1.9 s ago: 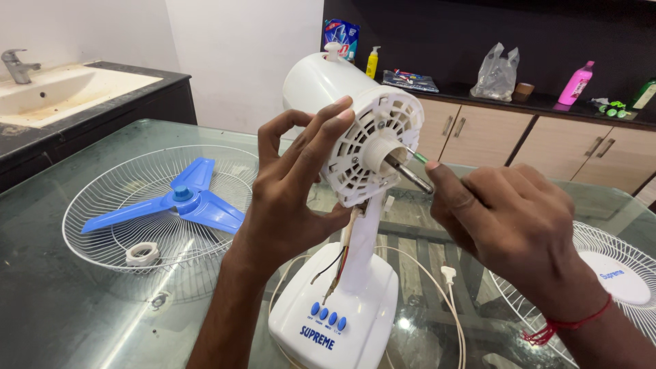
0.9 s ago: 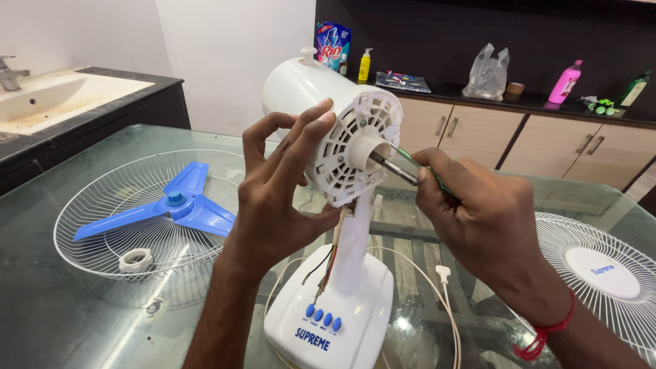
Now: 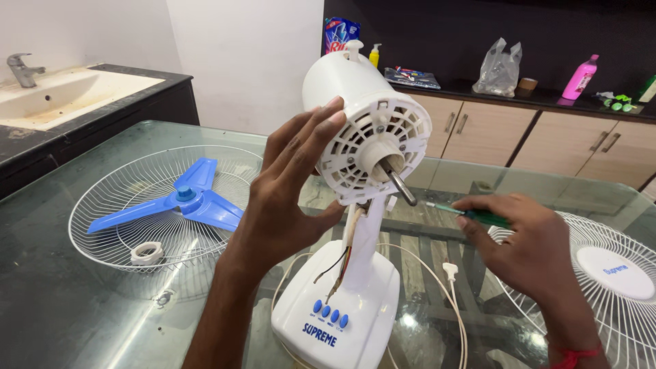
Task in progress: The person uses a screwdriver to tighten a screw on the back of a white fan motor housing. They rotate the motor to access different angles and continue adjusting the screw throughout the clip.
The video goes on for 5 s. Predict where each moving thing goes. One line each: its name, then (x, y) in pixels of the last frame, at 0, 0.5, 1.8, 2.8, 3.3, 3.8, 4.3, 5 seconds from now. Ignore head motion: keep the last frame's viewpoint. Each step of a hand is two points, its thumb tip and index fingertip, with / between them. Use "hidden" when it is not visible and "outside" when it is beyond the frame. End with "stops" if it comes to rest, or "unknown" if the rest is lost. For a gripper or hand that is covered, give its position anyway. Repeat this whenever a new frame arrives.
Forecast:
white table fan with motor housing: (367, 125) (368, 131) (365, 125) (378, 127) (419, 137) (423, 134) (428, 134) (436, 134)
green-handled screwdriver: (474, 215) (453, 284) (461, 301) stops
left hand: (347, 201)/(340, 116) (357, 215)/(333, 122) (339, 170)/(320, 119) (309, 144)/(334, 137) (287, 136)/(283, 106) (380, 188)/(326, 91) (369, 193)/(264, 87) (362, 196)/(298, 88)
right hand: (462, 221)/(462, 202) (446, 290)/(450, 279) (436, 163)/(461, 100) (434, 177)/(461, 118) (445, 180)/(479, 117) (480, 156)/(474, 112) (501, 159)/(471, 125) (475, 173)/(478, 121)

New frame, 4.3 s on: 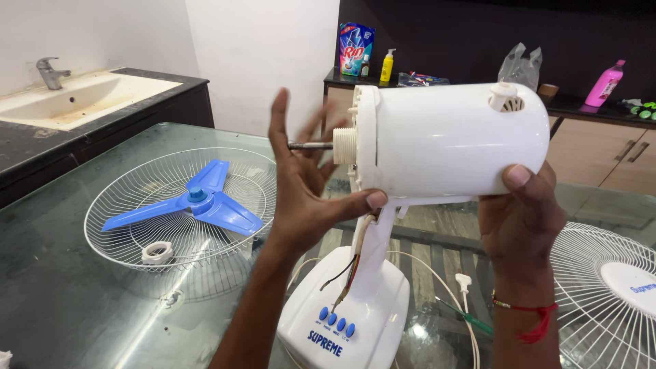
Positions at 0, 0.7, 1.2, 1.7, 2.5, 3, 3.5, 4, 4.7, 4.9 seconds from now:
left hand: (381, 203)/(277, 94) (373, 206)/(310, 96) (374, 202)/(320, 104) (380, 217)/(329, 106) (375, 223)/(359, 135) (376, 226)/(364, 154) (374, 228)/(364, 156) (377, 232)/(362, 147) (375, 222)/(352, 133) (378, 223)/(350, 129)
right hand: (521, 170)/(489, 134) (493, 184)/(497, 129) (496, 178)/(499, 116) (500, 191)/(478, 137) (441, 204)/(446, 174) (440, 205)/(448, 162) (479, 198)/(469, 145) (483, 196)/(475, 151) (444, 191)/(493, 140) (456, 192)/(454, 150)

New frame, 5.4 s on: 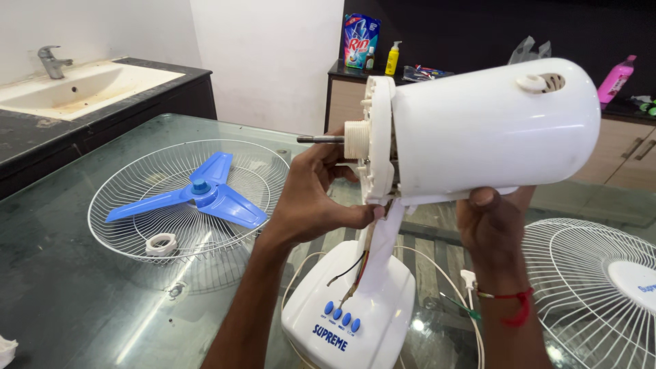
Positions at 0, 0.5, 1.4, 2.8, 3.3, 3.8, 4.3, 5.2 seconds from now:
white table fan with motor housing: (472, 133) (468, 133) (454, 139) (456, 143) (453, 141) (453, 139) (439, 136) (405, 128)
left hand: (379, 214)/(365, 135) (378, 218)/(360, 133) (398, 210)/(363, 107) (394, 221)/(354, 111) (402, 221)/(366, 114) (379, 222)/(363, 134) (391, 227)/(359, 136) (393, 203)/(348, 144)
right hand: (473, 189)/(497, 140) (482, 193)/(502, 148) (501, 182)/(493, 131) (511, 190)/(491, 140) (503, 195)/(500, 143) (511, 184)/(513, 137) (494, 175)/(503, 141) (398, 217)/(472, 126)

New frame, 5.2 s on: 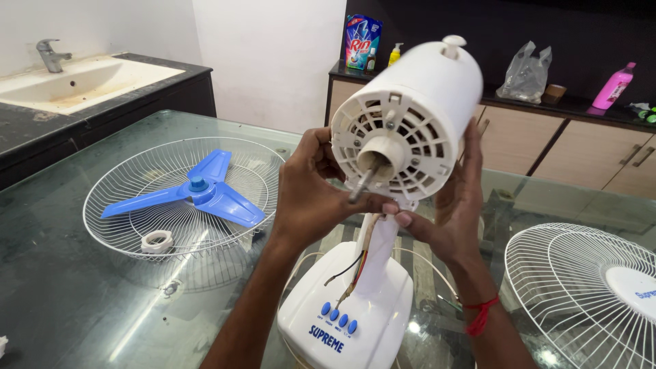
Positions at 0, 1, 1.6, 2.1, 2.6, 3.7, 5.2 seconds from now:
white table fan with motor housing: (406, 125) (405, 123) (401, 122) stops
left hand: (393, 200)/(349, 140) (379, 201)/(344, 109) (372, 195)/(365, 132) (397, 209)/(395, 167) (401, 206)/(392, 158) (395, 202)/(390, 162) (401, 202)/(398, 162)
right hand: (399, 214)/(475, 124) (410, 204)/(454, 123) (408, 202)/(453, 132) (410, 201)/(456, 139) (417, 204)/(451, 142) (405, 201)/(457, 137) (413, 190)/(473, 98)

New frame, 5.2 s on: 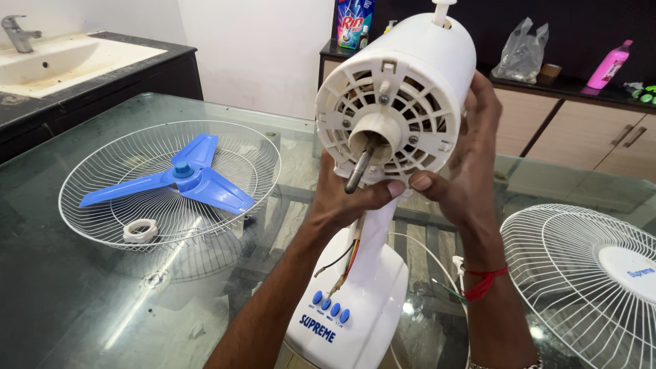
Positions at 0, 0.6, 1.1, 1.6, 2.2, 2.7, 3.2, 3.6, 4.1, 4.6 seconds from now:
left hand: (399, 190)/(395, 147) (405, 188)/(401, 154) (404, 188)/(400, 152) (403, 184)/(402, 153) (403, 183)/(397, 157) (406, 186)/(398, 155) (413, 182)/(397, 142) (403, 195)/(377, 122) (395, 190)/(391, 133) (387, 185)/(385, 143)
right hand: (412, 177)/(478, 75) (418, 169)/(481, 85) (423, 175)/(474, 87) (419, 172)/(482, 97) (411, 192)/(461, 119) (407, 187)/(455, 118) (409, 185)/(461, 110) (414, 188)/(463, 109) (405, 189)/(448, 126) (396, 179)/(441, 132)

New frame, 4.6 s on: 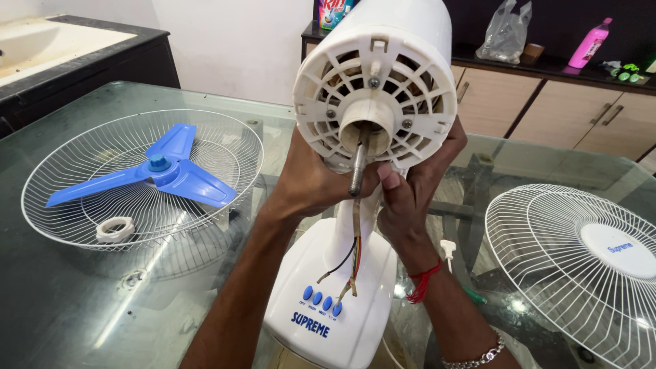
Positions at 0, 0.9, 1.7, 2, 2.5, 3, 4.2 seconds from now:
white table fan with motor housing: (377, 86) (382, 88) (382, 86) (387, 87) (386, 88) (385, 82) (410, 77)
left hand: (379, 176)/(376, 130) (391, 171)/(354, 107) (395, 174)/(389, 141) (396, 177)/(394, 141) (400, 177)/(389, 136) (386, 184)/(381, 123) (415, 151)/(432, 15)
right hand: (389, 169)/(435, 116) (399, 180)/(437, 110) (440, 151)/(438, 73) (410, 120)/(420, 86) (406, 123)/(417, 89) (469, 147)/(451, 59) (424, 149)/(476, 57)

